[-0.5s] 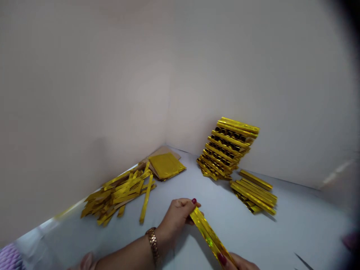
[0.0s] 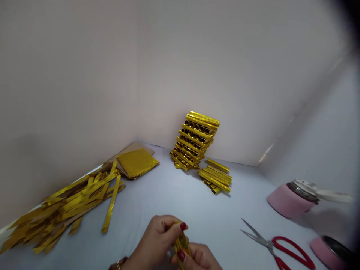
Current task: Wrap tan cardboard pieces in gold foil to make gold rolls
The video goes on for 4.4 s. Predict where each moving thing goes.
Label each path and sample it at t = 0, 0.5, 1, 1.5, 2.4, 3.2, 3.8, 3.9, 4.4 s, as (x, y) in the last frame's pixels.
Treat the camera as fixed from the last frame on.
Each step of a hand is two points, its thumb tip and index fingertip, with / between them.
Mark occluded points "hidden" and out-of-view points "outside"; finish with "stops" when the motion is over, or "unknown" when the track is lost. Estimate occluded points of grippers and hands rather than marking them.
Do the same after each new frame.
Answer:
folded gold foil piece: (182, 246) (178, 235) (179, 246) (180, 244) (178, 248) (191, 234) (192, 228) stops
left hand: (184, 216)/(184, 229) (172, 200)/(169, 210) (179, 206)/(174, 214) (180, 209)/(174, 214) (176, 218)/(184, 213) outside (190, 269)/outside (191, 269)/outside (195, 268)/outside

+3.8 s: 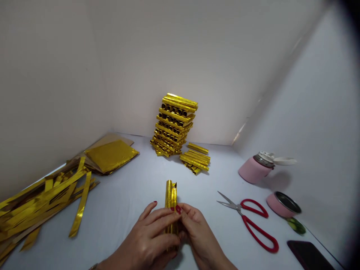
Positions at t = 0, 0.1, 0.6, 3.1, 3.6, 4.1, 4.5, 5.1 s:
folded gold foil piece: (171, 210) (172, 210) (171, 210) (151, 233) (154, 233) (166, 216) (167, 211) (168, 214)
left hand: (170, 246)/(181, 250) (171, 246)/(180, 251) (174, 245)/(176, 249) (158, 207)/(160, 208) (157, 197)/(155, 202) (156, 207)/(159, 196) (168, 220)/(177, 206) (167, 217)/(176, 208)

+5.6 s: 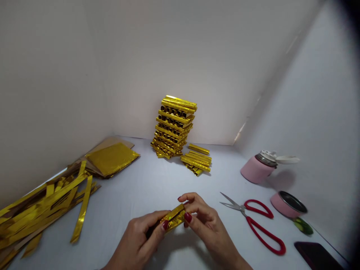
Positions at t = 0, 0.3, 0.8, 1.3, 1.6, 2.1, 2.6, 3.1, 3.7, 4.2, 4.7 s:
left hand: (169, 224)/(177, 213) (171, 226)/(178, 215) (172, 231)/(178, 211) (169, 231)/(177, 208) (167, 227)/(180, 209) (164, 226)/(179, 217) (164, 228)/(179, 220) (164, 227)/(178, 226) (166, 223)/(172, 210) (165, 224)/(176, 219) (165, 226)/(174, 220)
right hand: (187, 215)/(183, 223) (186, 215)/(184, 224) (184, 209)/(183, 216) (182, 213)/(183, 220) (180, 219)/(180, 225) (178, 221)/(177, 228) (177, 225)/(175, 235) (177, 223)/(175, 230) (181, 220)/(177, 225) (180, 218)/(177, 224) (181, 217)/(177, 223)

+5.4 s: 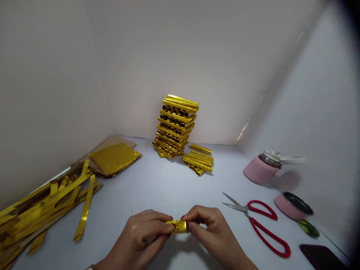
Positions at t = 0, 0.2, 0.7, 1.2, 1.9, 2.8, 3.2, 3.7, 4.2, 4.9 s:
folded gold foil piece: (175, 226) (175, 223) (170, 210) (171, 208) (171, 208) (173, 225) (172, 215) stops
left hand: (166, 229)/(182, 231) (167, 228)/(181, 231) (162, 209)/(167, 208) (159, 205)/(163, 196) (158, 204)/(162, 192) (170, 225)/(173, 221) (164, 219)/(172, 218) (163, 219)/(171, 216) (164, 220)/(171, 220) (163, 216)/(169, 206)
right hand: (184, 221)/(181, 227) (184, 226)/(174, 215) (192, 208)/(183, 199) (193, 205)/(185, 202) (190, 208)/(183, 203) (177, 228)/(171, 223) (183, 215)/(180, 222) (181, 215)/(174, 216) (185, 212)/(180, 218) (183, 213)/(178, 208)

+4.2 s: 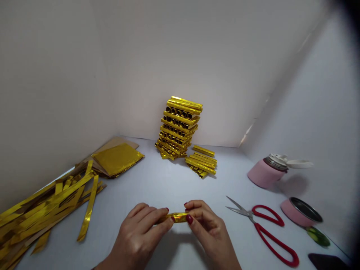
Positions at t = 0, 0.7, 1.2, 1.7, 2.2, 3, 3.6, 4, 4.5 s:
folded gold foil piece: (175, 218) (173, 217) (175, 208) (173, 212) (171, 215) (171, 212) (171, 210) (172, 216) (172, 218)
left hand: (167, 224)/(174, 223) (166, 219)/(172, 209) (159, 206)/(164, 203) (161, 204)/(165, 204) (165, 209)/(165, 213) (163, 201)/(163, 207) (166, 207)/(166, 202) (167, 211)/(167, 210) (167, 212)/(167, 216)
right hand: (188, 216)/(183, 222) (187, 217)/(181, 212) (196, 206)/(191, 199) (193, 203)/(189, 206) (188, 209)/(185, 218) (189, 205)/(186, 214) (188, 205)/(184, 206) (185, 209)/(181, 213) (184, 211)/(181, 217)

